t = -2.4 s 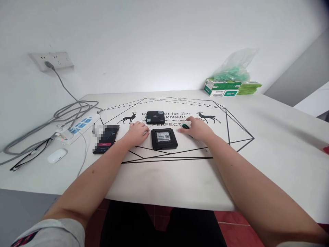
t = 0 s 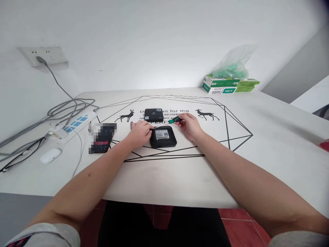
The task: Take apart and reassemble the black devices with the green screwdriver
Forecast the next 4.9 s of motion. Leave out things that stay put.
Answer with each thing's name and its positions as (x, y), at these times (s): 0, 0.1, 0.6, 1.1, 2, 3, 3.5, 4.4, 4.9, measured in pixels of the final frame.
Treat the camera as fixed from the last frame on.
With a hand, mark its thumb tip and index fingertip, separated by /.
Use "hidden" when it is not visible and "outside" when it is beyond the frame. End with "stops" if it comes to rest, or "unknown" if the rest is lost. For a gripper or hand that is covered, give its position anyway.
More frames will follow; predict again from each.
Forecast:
left hand: (149, 131)/(154, 131) (149, 131)/(154, 130) (145, 129)/(150, 127) (141, 128)/(145, 127) (143, 129)/(147, 128) (152, 132)/(157, 130) (152, 134)/(158, 130) (154, 138)/(159, 131) (154, 138)/(160, 130)
right hand: (176, 115)/(180, 117) (176, 116)/(180, 117) (176, 115)/(180, 116) (170, 120)/(175, 117) (171, 119)/(176, 117) (179, 123)/(176, 118) stops

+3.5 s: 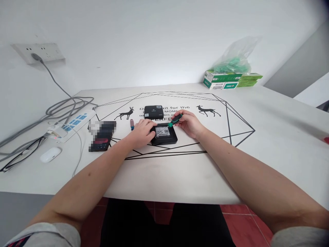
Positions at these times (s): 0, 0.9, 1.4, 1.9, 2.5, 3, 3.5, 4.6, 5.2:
green and black screwdriver: (174, 121) (174, 121) (174, 121) (177, 117) (176, 116) (169, 116) (167, 118) (183, 113) (185, 114)
left hand: (152, 131)/(158, 127) (154, 136)/(159, 128) (154, 136)/(160, 128) (158, 140)/(159, 127) (161, 150)/(161, 128) (161, 143)/(160, 128) (137, 125)/(142, 124) (163, 146)/(160, 127) (160, 150)/(162, 127)
right hand: (180, 122)/(177, 116) (179, 121)/(176, 116) (179, 121)/(177, 115) (181, 116)/(181, 111) (180, 112)/(182, 110) (171, 116)/(175, 113) (169, 118)/(172, 115) (186, 107)/(189, 110) (185, 107)/(190, 110)

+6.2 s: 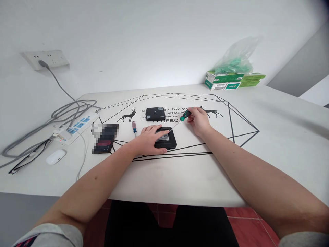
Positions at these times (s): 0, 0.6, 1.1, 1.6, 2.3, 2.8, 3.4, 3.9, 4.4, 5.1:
green and black screwdriver: (185, 115) (189, 110) (185, 112) (176, 117) (179, 116) (178, 116) (180, 117) (177, 117) (179, 116) (175, 118)
left hand: (166, 151)/(168, 132) (169, 154)/(170, 132) (162, 158)/(160, 126) stops
right hand: (186, 108)/(192, 112) (193, 100)/(194, 102) (187, 106)/(188, 99) (180, 114)/(172, 103) (174, 115)/(177, 105) (177, 113)/(177, 104) (175, 115)/(183, 108) (180, 113)/(175, 105) (177, 114)/(182, 108) (178, 114)/(173, 106)

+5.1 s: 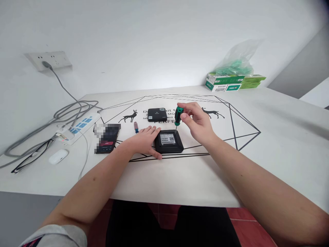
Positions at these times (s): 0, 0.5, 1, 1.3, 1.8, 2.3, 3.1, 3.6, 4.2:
green and black screwdriver: (178, 118) (180, 117) (177, 118) (179, 117) (174, 125) (173, 130) (171, 130) (173, 131) (170, 130)
black square device: (169, 141) (169, 141) (169, 141) (168, 141) (175, 145) stops
right hand: (181, 114)/(176, 106) (178, 115)/(181, 108) (179, 115)/(178, 107) (176, 117)/(178, 107) (175, 124)/(177, 111) (169, 134)/(169, 120) (174, 127)/(174, 121) (173, 131)/(171, 121) (175, 128)/(169, 121)

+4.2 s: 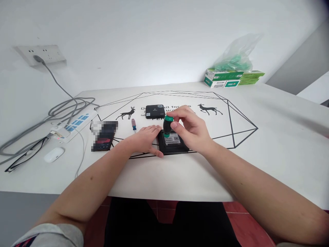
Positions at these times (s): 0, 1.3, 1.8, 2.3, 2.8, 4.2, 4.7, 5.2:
green and black screwdriver: (167, 127) (168, 127) (170, 128) (168, 128) (178, 114) (166, 114) stops
right hand: (172, 124)/(166, 117) (174, 123)/(164, 115) (166, 133)/(170, 121) (170, 127)/(164, 119) (176, 114)/(180, 103) (162, 111)/(165, 104) (168, 106)/(163, 102) (164, 110)/(167, 105)

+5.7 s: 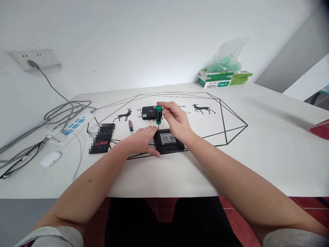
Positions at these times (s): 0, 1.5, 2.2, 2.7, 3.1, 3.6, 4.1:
green and black screwdriver: (159, 117) (161, 116) (159, 116) (166, 111) (186, 119) (188, 122) (190, 126)
black square device: (169, 140) (169, 140) (169, 140) (168, 140) (169, 140) (169, 140) (162, 130)
left hand: (162, 157)/(159, 128) (161, 156)/(158, 129) (161, 157)/(158, 129) (161, 156)/(159, 128) (161, 157)/(158, 128) (161, 156)/(158, 127) (162, 144)/(157, 128)
right hand: (162, 109)/(156, 105) (155, 113)/(160, 108) (161, 111)/(154, 104) (164, 106)/(167, 98) (182, 120)/(183, 117) (167, 125)/(174, 128) (157, 126)/(158, 114)

